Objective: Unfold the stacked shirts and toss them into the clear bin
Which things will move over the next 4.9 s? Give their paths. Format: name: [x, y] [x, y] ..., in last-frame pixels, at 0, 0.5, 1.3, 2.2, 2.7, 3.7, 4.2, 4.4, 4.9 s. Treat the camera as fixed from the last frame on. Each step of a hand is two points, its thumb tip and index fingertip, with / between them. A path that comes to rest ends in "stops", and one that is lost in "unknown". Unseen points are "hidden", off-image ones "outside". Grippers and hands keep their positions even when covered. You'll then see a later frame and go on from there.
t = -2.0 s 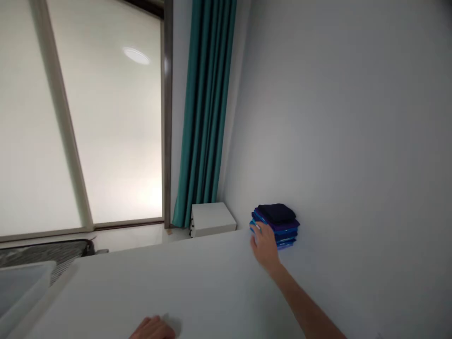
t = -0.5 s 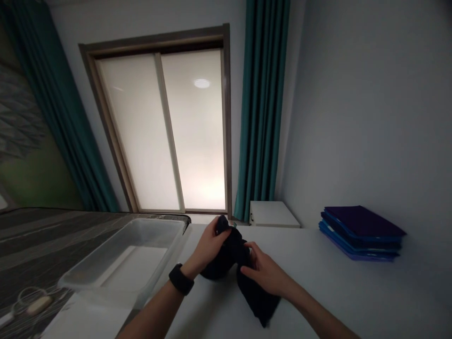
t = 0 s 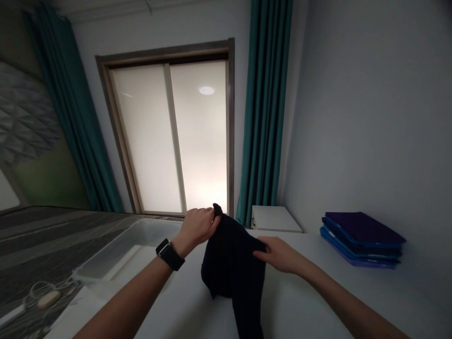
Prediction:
dark navy shirt with patterned shoulders: [234, 262] [271, 260] [250, 229] [258, 247] [257, 239] [270, 271] [185, 218] [153, 223] [149, 261]
left hand: [220, 215]/[214, 225] [254, 236]/[250, 227] [228, 191]/[220, 204] [233, 207]/[232, 203] [226, 186]/[222, 189] [233, 249]/[225, 225] [176, 220]/[178, 208] [141, 231]/[144, 217] [246, 261]/[251, 260]
right hand: [253, 255]/[255, 258] [264, 214]/[263, 218] [289, 194]/[293, 201] [293, 194]/[294, 197] [296, 186]/[295, 187] [274, 244]/[268, 235] [266, 266]/[261, 259] [260, 280]/[255, 276] [283, 269]/[277, 266]

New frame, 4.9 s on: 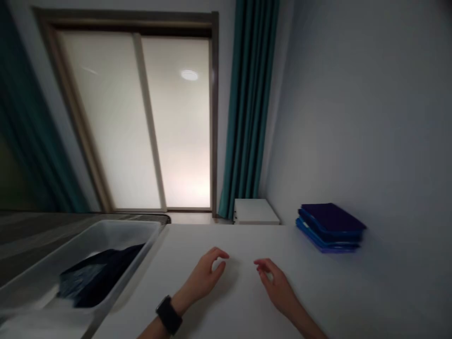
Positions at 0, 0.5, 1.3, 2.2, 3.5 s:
purple shirt: [332, 218] [321, 208] [233, 250] [155, 271] [91, 227]
left hand: [222, 262]/[227, 260] [237, 278]/[240, 285] [190, 227]/[187, 245] [167, 115]/[161, 138] [99, 218]/[103, 213]
right hand: [261, 266]/[255, 263] [319, 210]/[317, 213] [252, 204]/[255, 217] [181, 250]/[194, 234] [220, 235]/[215, 230]

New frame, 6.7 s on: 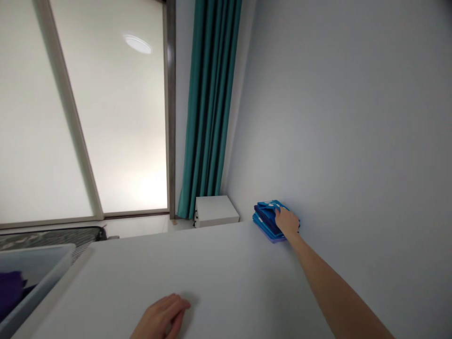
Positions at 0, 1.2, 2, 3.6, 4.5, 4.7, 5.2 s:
blue shirt with white logo: [272, 206] [184, 321] [152, 312] outside outside outside outside
left hand: [182, 316]/[193, 316] [172, 323]/[173, 313] [80, 220]/[76, 236] [174, 277]/[185, 266] unknown
right hand: [276, 210]/[277, 212] [211, 298]/[207, 284] [256, 220]/[256, 224] [188, 201]/[181, 216] [183, 295]/[181, 290] [183, 293]/[180, 290] [256, 227]/[255, 219]

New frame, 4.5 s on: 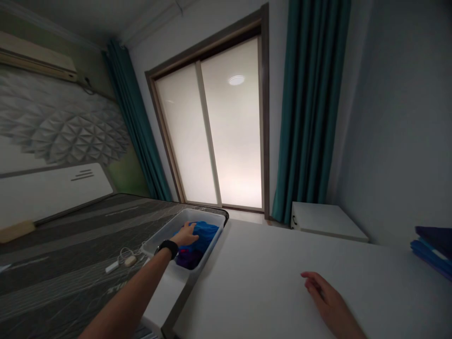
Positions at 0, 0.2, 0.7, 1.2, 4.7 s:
blue shirt with white logo: [206, 239] [196, 236] [213, 231] stops
dark blue shirt with striped trim: [436, 239] [436, 239] [436, 239] outside [190, 231]
right hand: [307, 283]/[302, 278] [307, 281]/[301, 277] [432, 255]/[425, 243] outside/[441, 210] [292, 297]/[285, 292]

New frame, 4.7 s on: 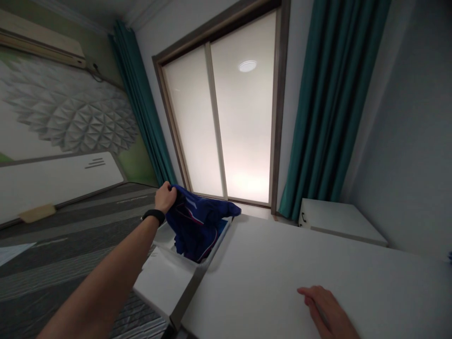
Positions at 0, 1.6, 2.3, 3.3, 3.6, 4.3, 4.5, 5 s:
dark blue shirt with striped trim: [198, 224] [187, 233] [193, 235] stops
turquoise shirt with white print: hidden outside outside [355, 288] [325, 258] [365, 329] outside hidden
left hand: [175, 189]/[175, 191] [228, 220]/[230, 221] [299, 280]/[304, 284] [293, 269]/[287, 244] [293, 272]/[291, 256] [309, 283]/[305, 256] [330, 292]/[318, 245] [276, 220]/[284, 226]

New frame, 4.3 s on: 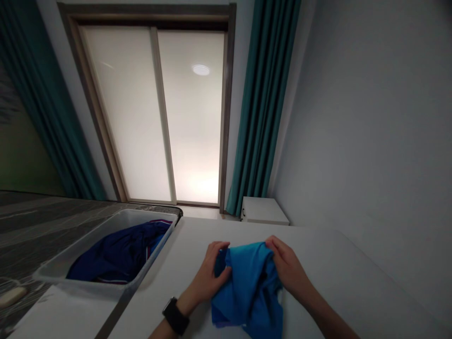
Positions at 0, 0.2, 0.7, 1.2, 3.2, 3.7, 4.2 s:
turquoise shirt with white print: [249, 285] [253, 292] outside [234, 266] [139, 249] [134, 253] [126, 266]
royal blue shirt with white lettering: [220, 264] [220, 264] [220, 264] [220, 264] [220, 264] [244, 287] [237, 291]
left hand: [232, 267]/[232, 246] [239, 268]/[238, 235] [203, 220]/[209, 225] [162, 152]/[176, 154] [133, 258]/[133, 247] [139, 243]/[137, 243] unknown
right hand: [265, 239]/[269, 256] [257, 220]/[254, 232] [263, 262]/[256, 242] [309, 190]/[308, 192] [228, 277]/[222, 262] [245, 273]/[249, 282] [251, 243]/[260, 258]

